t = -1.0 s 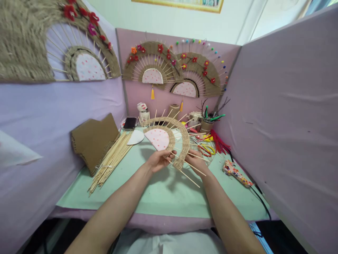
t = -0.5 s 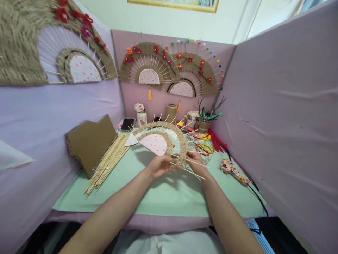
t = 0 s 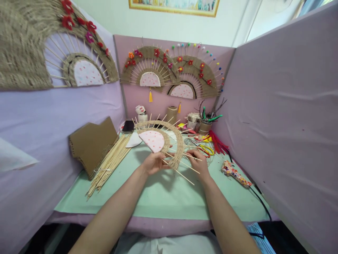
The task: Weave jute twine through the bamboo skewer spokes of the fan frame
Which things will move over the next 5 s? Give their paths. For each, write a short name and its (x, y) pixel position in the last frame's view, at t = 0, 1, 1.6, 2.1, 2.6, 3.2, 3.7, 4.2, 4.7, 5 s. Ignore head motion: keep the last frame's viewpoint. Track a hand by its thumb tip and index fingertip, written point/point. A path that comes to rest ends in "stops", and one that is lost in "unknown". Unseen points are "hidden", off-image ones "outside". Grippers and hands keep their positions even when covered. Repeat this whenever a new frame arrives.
half-woven skewer fan frame: (161, 138) (158, 136) (162, 139) (163, 136) (162, 141) (154, 145) (153, 147) (157, 150) stops
left hand: (165, 158)/(172, 146) (161, 157)/(167, 146) (162, 163)/(171, 152) (163, 161)/(172, 150) (158, 146)/(164, 146) (148, 147)/(150, 144) (147, 148)/(149, 146) (149, 152)/(154, 149) stops
right hand: (186, 153)/(186, 155) (198, 149)/(197, 149) (192, 150)/(191, 152) (191, 149)/(191, 153) (191, 150)/(191, 153) (189, 152)/(190, 156) (190, 151)/(190, 154) (189, 152)/(189, 155) (187, 152)/(188, 156) (191, 151)/(190, 153)

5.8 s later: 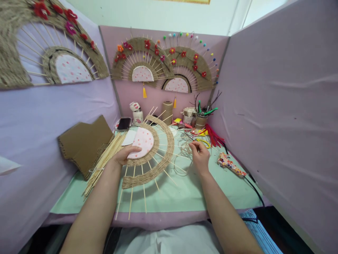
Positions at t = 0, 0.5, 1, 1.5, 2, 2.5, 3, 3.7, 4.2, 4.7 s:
half-woven skewer fan frame: (151, 150) (152, 150) (154, 151) (156, 153) (156, 157) (154, 156) (152, 157) (154, 160) (147, 155) (142, 159)
loose jute twine strand: (185, 150) (185, 150) (185, 148) (185, 148) (186, 148) (187, 149) (188, 149) (187, 147) (179, 140) (176, 141)
left hand: (141, 150)/(147, 146) (141, 152)/(148, 146) (144, 149)/(149, 148) (147, 152)/(151, 142) (148, 154)/(153, 145) (145, 153)/(150, 145) (144, 154)/(150, 146) (145, 158)/(152, 148) (138, 153)/(145, 146) (133, 155)/(140, 148)
right hand: (191, 144)/(190, 145) (188, 145)/(187, 147) (186, 145)/(186, 149) (185, 146)/(185, 148) (186, 145)/(185, 149) (190, 144)/(191, 147) (197, 143)/(196, 141) (190, 143)/(190, 145) (174, 133)/(177, 138) (173, 136)/(174, 139)

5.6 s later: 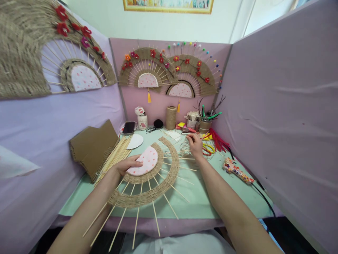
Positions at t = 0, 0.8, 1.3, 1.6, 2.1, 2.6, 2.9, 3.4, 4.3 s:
half-woven skewer fan frame: (151, 169) (156, 174) (156, 175) (156, 176) (157, 180) (158, 180) (158, 181) (158, 182) (158, 184)
left hand: (142, 166)/(149, 156) (146, 170)/(155, 162) (148, 167)/(155, 162) (149, 167)/(155, 163) (150, 170)/(157, 167) (150, 171)/(157, 168) (150, 171)/(157, 168) (150, 172)/(157, 168) (150, 175)/(158, 171)
right hand: (187, 136)/(186, 137) (177, 142)/(178, 145) (176, 143)/(177, 145) (178, 142)/(179, 144) (182, 142)/(185, 144) (189, 138)/(189, 136) (189, 138)/(188, 135) (186, 140)/(185, 137) (179, 138)/(176, 137)

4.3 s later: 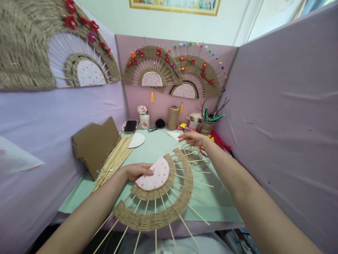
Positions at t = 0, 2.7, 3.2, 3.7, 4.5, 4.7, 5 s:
left hand: (153, 175)/(160, 171) (173, 139)/(173, 142) (171, 142)/(170, 144) (175, 144)/(173, 145) (168, 149)/(170, 145) (165, 149)/(167, 143) (162, 148)/(163, 143)

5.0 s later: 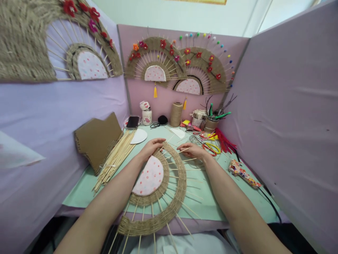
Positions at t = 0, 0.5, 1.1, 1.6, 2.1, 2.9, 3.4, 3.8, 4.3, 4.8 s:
half-woven skewer fan frame: (160, 185) (158, 184) (159, 185) (157, 180) (155, 180) (152, 180) (151, 178) (151, 180) (155, 172) (152, 159)
left hand: (164, 145)/(166, 140) (161, 143)/(163, 139) (163, 145)/(164, 140) (158, 140)/(159, 136) (154, 137)/(157, 133) (152, 138)/(155, 134) (149, 137)/(152, 133) (151, 139)/(152, 138) (151, 149)/(155, 143) (150, 142)/(148, 141)
right hand: (180, 150)/(177, 150) (183, 144)/(186, 145) (186, 138)/(188, 139) (184, 141)/(183, 142) (180, 142)/(175, 149) (183, 142)/(184, 143) (179, 145)/(177, 152) (177, 156)/(176, 157) (179, 148)/(179, 151) (185, 136)/(177, 143)

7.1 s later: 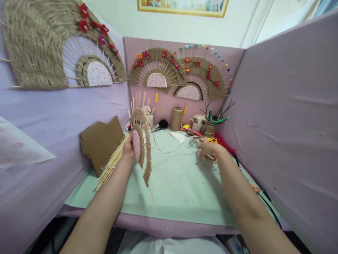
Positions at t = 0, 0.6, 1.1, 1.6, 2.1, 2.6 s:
half-woven skewer fan frame: (141, 145) (160, 151) (157, 150) (155, 149) stops
loose jute twine strand: (199, 148) (206, 154) stops
left hand: (134, 133)/(140, 132) (149, 138)/(148, 136) (146, 136)/(143, 138) (144, 136)/(139, 138) (143, 135)/(138, 138) (141, 135)/(137, 138)
right hand: (198, 150)/(196, 144) (181, 136)/(179, 136) (180, 140)/(176, 140) (189, 135)/(187, 138) (185, 138)/(183, 141) (176, 144)/(173, 143)

